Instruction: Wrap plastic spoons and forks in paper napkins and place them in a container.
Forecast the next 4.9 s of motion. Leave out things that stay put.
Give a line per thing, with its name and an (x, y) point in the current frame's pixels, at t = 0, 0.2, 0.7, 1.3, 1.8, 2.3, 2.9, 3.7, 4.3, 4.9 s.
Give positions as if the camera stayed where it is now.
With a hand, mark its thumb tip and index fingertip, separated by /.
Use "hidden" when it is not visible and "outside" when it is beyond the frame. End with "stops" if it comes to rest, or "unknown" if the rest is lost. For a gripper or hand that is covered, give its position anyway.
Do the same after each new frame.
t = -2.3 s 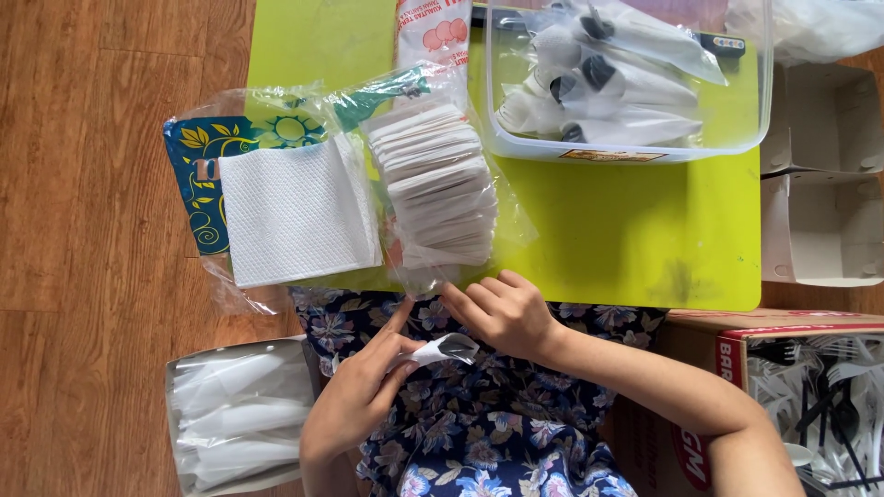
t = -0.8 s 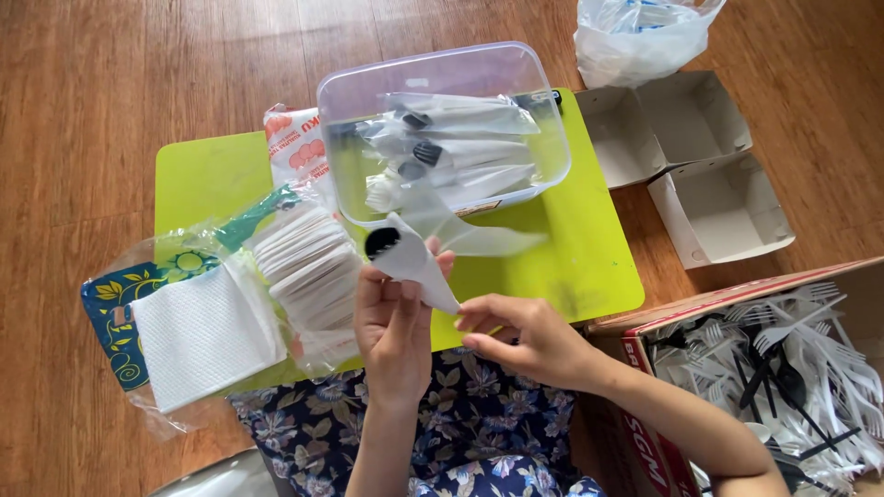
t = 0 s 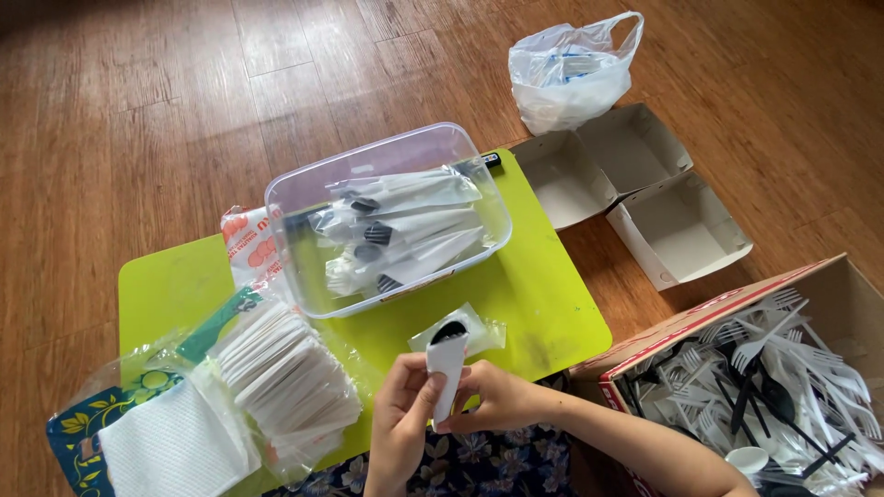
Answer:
napkin-wrapped black cutlery set: (445, 366) (459, 367) (457, 367) (468, 375) (477, 387) (511, 343) (551, 304) (572, 310) (560, 315) (550, 321)
clear plastic sleeve: (467, 333) (457, 341) (440, 339) (416, 347) (412, 344) (383, 333) (402, 354) (406, 335) (410, 331) (409, 342)
left hand: (442, 378)/(446, 367) (454, 384)/(458, 376) (450, 390)/(452, 374) (443, 388)/(454, 383) (441, 390)/(454, 378) (430, 371)/(411, 341) (468, 394)/(459, 351) (468, 344)/(464, 339) (477, 342)/(472, 334) (487, 342)/(476, 303)
right hand: (441, 430)/(436, 422) (447, 429)/(442, 416) (464, 393)/(459, 346) (457, 393)/(464, 361) (461, 394)/(454, 374) (521, 358)/(524, 332) (571, 300)/(571, 292) (587, 304)/(591, 294) (573, 308)/(583, 297) (569, 312)/(578, 302)

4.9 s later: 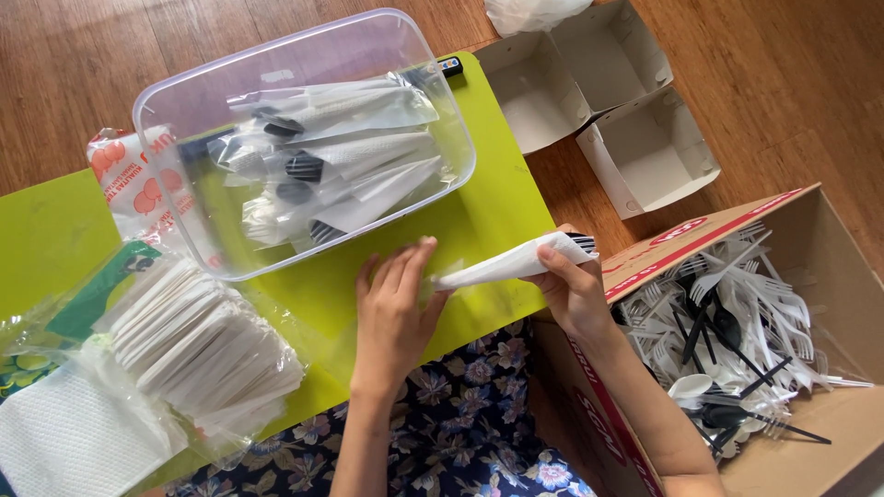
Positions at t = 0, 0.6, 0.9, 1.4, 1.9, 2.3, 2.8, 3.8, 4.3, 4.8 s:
napkin-wrapped black cutlery set: (522, 261) (467, 276) (434, 292) (399, 348) (400, 353) (420, 338) (409, 323) (380, 180) stops
clear plastic sleeve: (362, 297) (444, 365) (429, 372) (414, 364) (414, 354) (433, 337) (411, 315) (384, 178) stops
left hand: (452, 289)/(440, 247) (459, 319)/(455, 293) (437, 323)/(426, 297) (389, 322)/(376, 295) (391, 323)/(368, 286) (363, 323)/(365, 297) (358, 333)/(352, 312) (284, 170)/(304, 163) (285, 181)/(317, 179) (334, 198)/(366, 188)
right hand: (543, 252)/(554, 239) (462, 288)/(462, 248) (452, 269)/(451, 249) (371, 332)/(369, 338) (389, 319)/(393, 312) (403, 331)/(378, 274) (402, 292)/(392, 290) (425, 227)/(418, 226) (423, 232)/(416, 231) (422, 236)/(416, 234)

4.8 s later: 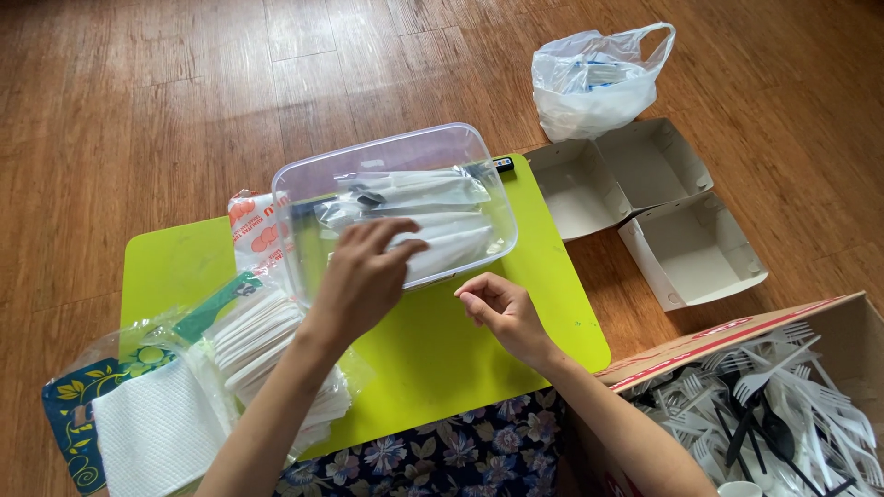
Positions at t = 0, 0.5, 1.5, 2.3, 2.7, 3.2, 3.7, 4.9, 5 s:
white paper napkin: (157, 429) (157, 429) (157, 429) (157, 429) (157, 429) (157, 429) (149, 428) outside (298, 442)
left hand: (398, 257)/(424, 251) (461, 241)/(470, 243) (297, 490)/(294, 464) (297, 482)/(291, 460) (313, 480)/(307, 455) outside outside outside outside
right hand: (464, 297)/(458, 295) (452, 308)/(446, 303) (320, 464)/(302, 451) (319, 464)/(314, 460) outside outside outside (271, 460)/(286, 428) (342, 424)/(362, 389)

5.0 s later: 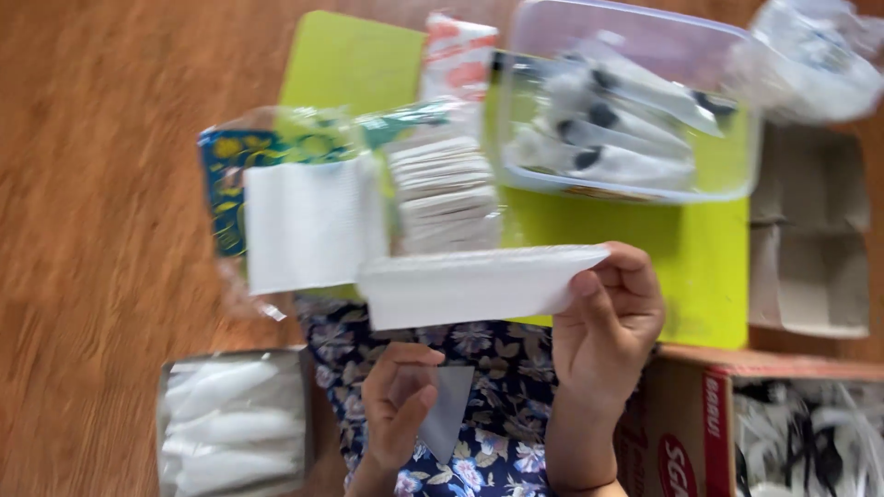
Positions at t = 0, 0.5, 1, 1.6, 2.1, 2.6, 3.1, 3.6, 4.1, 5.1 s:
clear plastic sleeve: (445, 407) (518, 405) (522, 354) (789, 455) (775, 474) (758, 469) (764, 474) (698, 335) (719, 225) (693, 261)
white paper napkin: (479, 286) (623, 241) (593, 252) (604, 257) stops
black plastic fork: hidden hidden hidden hidden hidden (853, 460) outside outside (842, 455) (838, 458)
black plastic spoon: hidden hidden hidden hidden hidden (851, 483) (851, 483) (851, 483) (831, 462) (832, 464)
left hand: (434, 381)/(442, 361) (511, 366)/(523, 365) (507, 336)/(514, 315) (795, 439)/(802, 430) (786, 445)/(787, 447) (766, 434)/(775, 440) (775, 436)/(780, 441) (762, 240)/(788, 220) (713, 259)/(715, 239) (740, 404)/(763, 406)
right hand: (587, 285)/(611, 260) (578, 301)/(583, 290) (562, 317)/(578, 278) (833, 496)/(856, 479) (802, 447)/(809, 434) (853, 494)/(856, 475) outside (880, 471)/(882, 473) (831, 467)/(836, 454) (844, 486)/(835, 479)

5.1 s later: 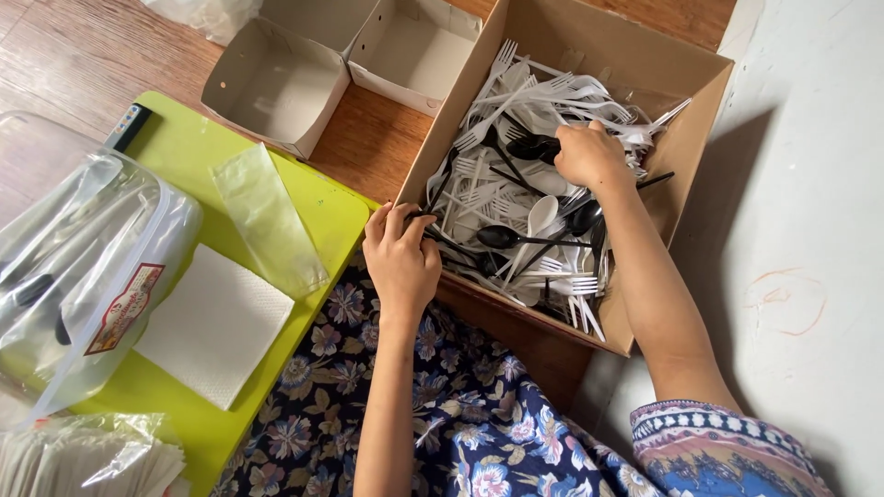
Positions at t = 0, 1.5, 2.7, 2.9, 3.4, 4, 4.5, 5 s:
white paper napkin: (214, 326) (214, 326) (214, 326) (214, 326) (214, 326) (223, 334) (197, 358) (197, 358)
black plastic fork: (541, 141) (368, 309) (184, 428) (194, 420) (206, 335) (210, 340) (225, 340) (227, 342)
black plastic spoon: (544, 149) (362, 309) (175, 438) (185, 429) (198, 341) (204, 348) (219, 347) (221, 349)
left hand: (422, 241)/(432, 221) (376, 323)/(328, 276) (181, 447)/(116, 428) (191, 441)/(130, 424) (263, 386)/(211, 372) (300, 374)/(244, 360) stops
right hand: (560, 152)/(561, 149) (385, 319)/(392, 296) (256, 406)/(215, 402) (260, 393)/(233, 391) (265, 339)/(238, 331) (263, 317)/(242, 310) (277, 299)/(267, 301) (274, 301)/(249, 305)

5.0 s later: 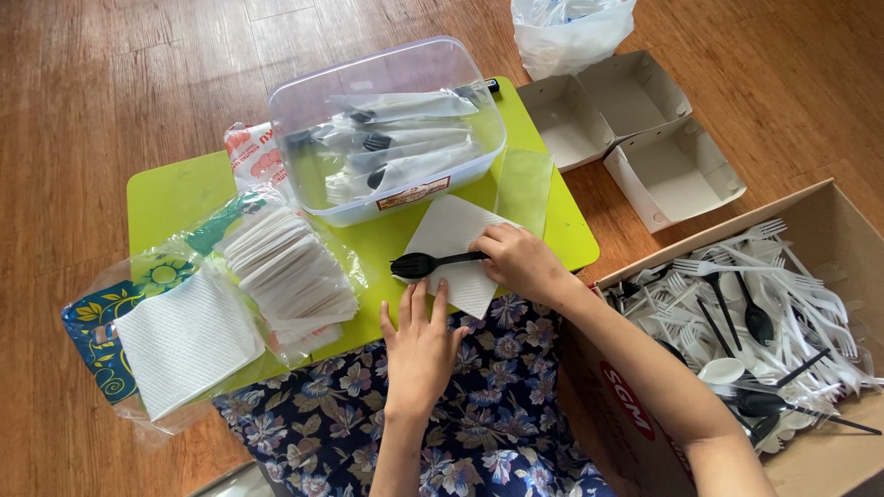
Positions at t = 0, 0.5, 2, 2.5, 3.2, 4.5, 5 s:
black plastic fork: (437, 261) (433, 267) (442, 266) (445, 265) hidden (415, 270) (413, 275)
black plastic spoon: (434, 262) (431, 269) (441, 268) (443, 266) hidden (413, 272) (412, 276)
left hand: (466, 328)/(443, 282) (457, 335)/(433, 292) (427, 289)/(432, 264) (426, 276)/(437, 269) (424, 267)/(424, 266) (433, 284)/(437, 270) (447, 289)/(438, 271)
right hand: (488, 260)/(472, 249) (483, 273)/(461, 248) (460, 322)/(450, 311) (465, 301)/(463, 300) (445, 252)/(441, 242) (446, 279)/(446, 263) (451, 300)/(447, 265)

